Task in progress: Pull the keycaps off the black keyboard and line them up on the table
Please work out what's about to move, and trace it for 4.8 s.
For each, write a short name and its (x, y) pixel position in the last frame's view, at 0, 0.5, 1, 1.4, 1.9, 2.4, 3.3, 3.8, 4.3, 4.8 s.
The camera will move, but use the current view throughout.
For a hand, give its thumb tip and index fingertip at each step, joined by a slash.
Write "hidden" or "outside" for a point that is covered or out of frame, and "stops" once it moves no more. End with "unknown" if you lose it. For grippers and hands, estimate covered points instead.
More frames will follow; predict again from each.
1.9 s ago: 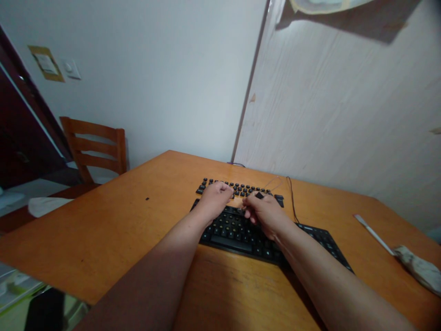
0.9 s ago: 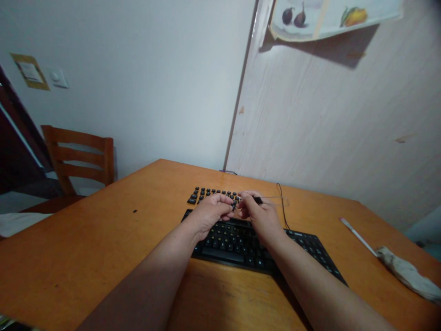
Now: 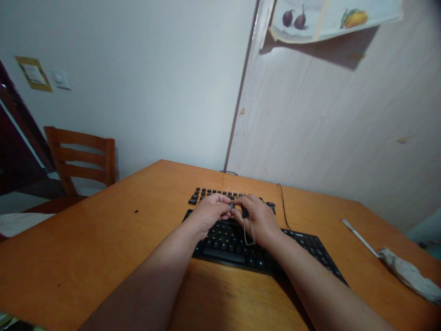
wire keycap puller with black handle: (245, 213) (248, 206) (240, 208) (239, 208) (239, 208) (245, 202) (258, 212) (248, 224) (241, 226) (241, 228)
left hand: (231, 210)/(231, 204) (211, 189)/(210, 188) (208, 186)/(207, 187) (208, 186)/(208, 188) (208, 186)/(208, 187) (210, 187)/(210, 189) (220, 194)/(220, 198) (224, 199)/(224, 203) stops
right hand: (235, 212)/(233, 206) (241, 206)/(241, 203) (236, 208)/(235, 205) (234, 208)/(233, 206) (234, 208)/(233, 205) (237, 200)/(236, 199) (244, 213)/(246, 219) (238, 234)/(236, 235) (234, 234)/(234, 240) (227, 234)/(233, 239)

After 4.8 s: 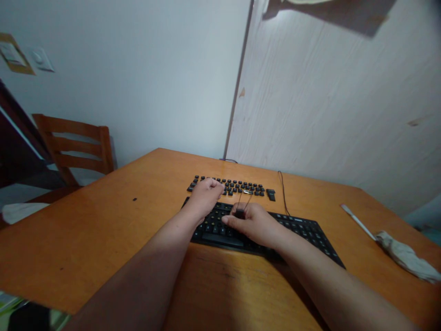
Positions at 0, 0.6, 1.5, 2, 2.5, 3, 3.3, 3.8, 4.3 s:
wire keycap puller with black handle: (240, 214) (244, 209) (261, 194) (259, 195) (258, 197) (250, 205) (256, 201) (248, 195) (244, 197)
small black keycap: (232, 228) (235, 228) (239, 207) (238, 202) (236, 199) (235, 198) (241, 192) (238, 194) (236, 193)
left hand: (225, 187)/(223, 192) (228, 190)/(225, 195) (233, 192)/(234, 194) (237, 203)/(238, 197) (235, 201)/(234, 194) (235, 199)/(233, 192) (229, 187)/(226, 184) (214, 176)/(213, 179) (216, 176)/(215, 179)
right hand: (226, 220)/(232, 225) (235, 217)/(238, 222) (243, 194)/(248, 201) (242, 192)/(246, 199) (246, 193)/(241, 192) (238, 204)/(236, 198) (244, 198)/(243, 193) (243, 196)/(242, 193) (239, 195)/(239, 195)

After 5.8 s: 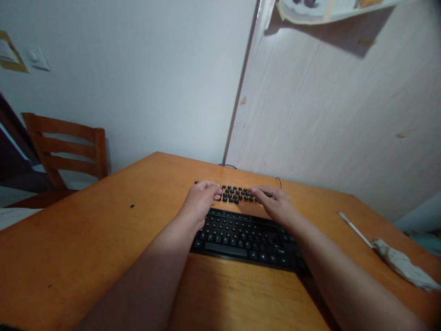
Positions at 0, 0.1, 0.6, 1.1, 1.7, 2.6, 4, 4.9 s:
wire keycap puller with black handle: (267, 193) (274, 197) (265, 209) (255, 216) (250, 221) (247, 224) (264, 206) (267, 206)
small black keycap: hidden hidden hidden hidden (241, 238) (241, 238) (246, 220) (243, 211)
left hand: (221, 186)/(221, 189) (223, 188)/(222, 191) (228, 194)/(226, 198) (228, 195)/(226, 199) (228, 195)/(226, 200) (230, 196)/(227, 201) (236, 203)/(235, 206) (241, 212)/(241, 207)
right hand: (253, 190)/(248, 196) (258, 193)/(252, 200) (248, 212)/(254, 222) (241, 215)/(250, 231) (237, 221)/(244, 233) (237, 225)/(241, 236) (248, 208)/(253, 216) (253, 198)/(246, 201)

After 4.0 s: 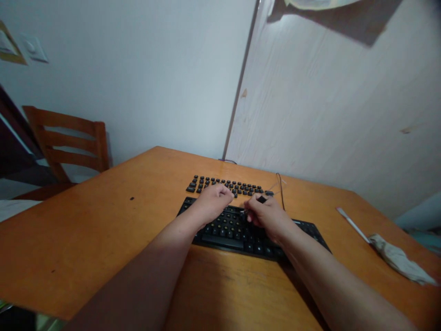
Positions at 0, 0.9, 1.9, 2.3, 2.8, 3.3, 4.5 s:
wire keycap puller with black handle: (261, 200) (264, 199) (259, 197) (250, 197) (248, 198) (248, 199) (295, 182)
small black keycap: (243, 213) (240, 204) (247, 193) (242, 194) stops
left hand: (233, 197)/(233, 200) (238, 206)/(238, 201) (223, 184)/(221, 184) (221, 181)/(219, 183) (222, 182)/(221, 183) (222, 182)/(221, 184) (224, 191)/(223, 193)
right hand: (245, 202)/(250, 209) (249, 192)/(244, 194) (251, 198)/(250, 193) (245, 197)/(243, 195) (244, 198)/(242, 197) (244, 198)/(242, 197) (277, 183)/(277, 185)

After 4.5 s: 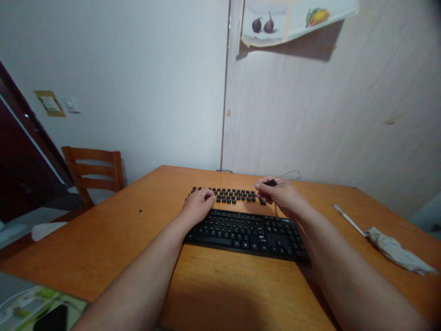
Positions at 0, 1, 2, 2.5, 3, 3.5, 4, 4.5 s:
wire keycap puller with black handle: (271, 183) (247, 205) (245, 214) (244, 214) (244, 215) (238, 217) (241, 211) (246, 206)
left hand: (215, 198)/(216, 199) (224, 210)/(224, 212) (228, 210)/(225, 194) (231, 214)/(226, 198) unknown
right hand: (256, 185)/(258, 187) (237, 215)/(236, 216) (234, 223)/(238, 227) (234, 223)/(236, 227) (234, 223)/(234, 228) (231, 224)/(233, 230) (231, 219)/(236, 225) (237, 217)/(239, 221)

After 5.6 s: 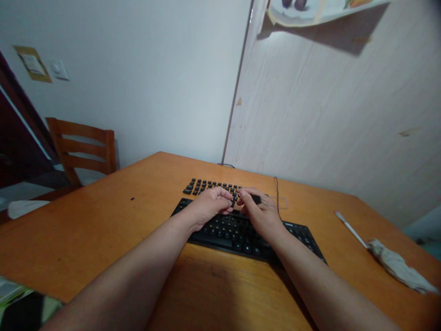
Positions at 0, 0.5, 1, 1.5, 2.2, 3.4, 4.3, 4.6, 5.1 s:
wire keycap puller with black handle: (256, 199) (246, 208) (259, 199) (249, 201) (249, 202) (271, 200) (250, 220) (247, 220) (250, 214)
small black keycap: (234, 202) (233, 201) (247, 197) (242, 200) stops
left hand: (232, 204)/(232, 199) (232, 203)/(232, 196) (223, 188)/(220, 187) (220, 186)/(219, 187) (220, 186)/(220, 188) (226, 195)/(224, 197) (229, 199)/(227, 202) (229, 199)/(227, 203) (231, 202)/(229, 205)
right hand: (244, 193)/(238, 196) (234, 208)/(233, 202) (252, 200)/(251, 196) (245, 201)/(243, 199) (244, 202)/(242, 200) (256, 206)/(258, 210) (241, 230)/(242, 232) (240, 231)/(242, 234) (236, 224)/(243, 227)

